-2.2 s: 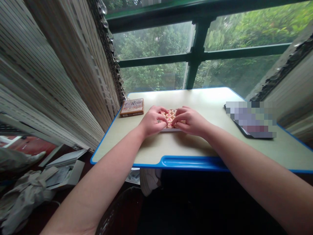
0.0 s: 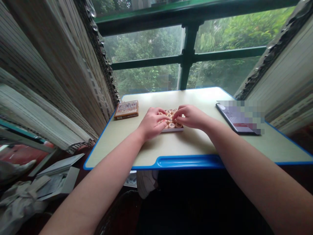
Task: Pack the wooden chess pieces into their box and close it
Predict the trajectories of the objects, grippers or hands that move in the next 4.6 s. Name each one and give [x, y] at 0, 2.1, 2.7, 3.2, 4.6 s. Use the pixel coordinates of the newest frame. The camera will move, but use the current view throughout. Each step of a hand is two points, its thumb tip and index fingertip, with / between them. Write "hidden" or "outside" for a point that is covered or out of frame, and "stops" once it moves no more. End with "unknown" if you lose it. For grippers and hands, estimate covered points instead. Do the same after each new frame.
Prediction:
left hand: [165, 122]/[170, 120] [154, 105]/[159, 114] [154, 106]/[158, 116] [151, 106]/[156, 108] [151, 115]/[158, 115]
right hand: [177, 118]/[173, 121] [176, 106]/[171, 109] [175, 106]/[170, 110] [175, 106]/[172, 107] [161, 122]/[158, 121]

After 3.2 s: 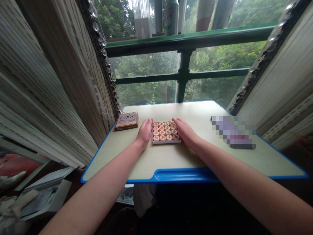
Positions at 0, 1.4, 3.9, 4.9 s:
left hand: [150, 119]/[155, 120] [150, 127]/[156, 127] [147, 114]/[153, 116] [123, 105]/[137, 99]
right hand: [173, 119]/[169, 120] [159, 134]/[156, 133] [178, 115]/[173, 114] [183, 93]/[169, 89]

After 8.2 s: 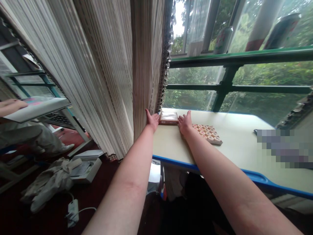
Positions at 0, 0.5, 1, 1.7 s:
printed chess box lid: [169, 117] [172, 110] [202, 110] [215, 127]
left hand: [146, 110]/[157, 113] [146, 106]/[158, 106] [171, 103]/[180, 103] [186, 116]/[193, 118]
right hand: [189, 110]/[183, 113] [193, 104]/[183, 104] [233, 106]/[217, 105] [243, 123]/[229, 125]

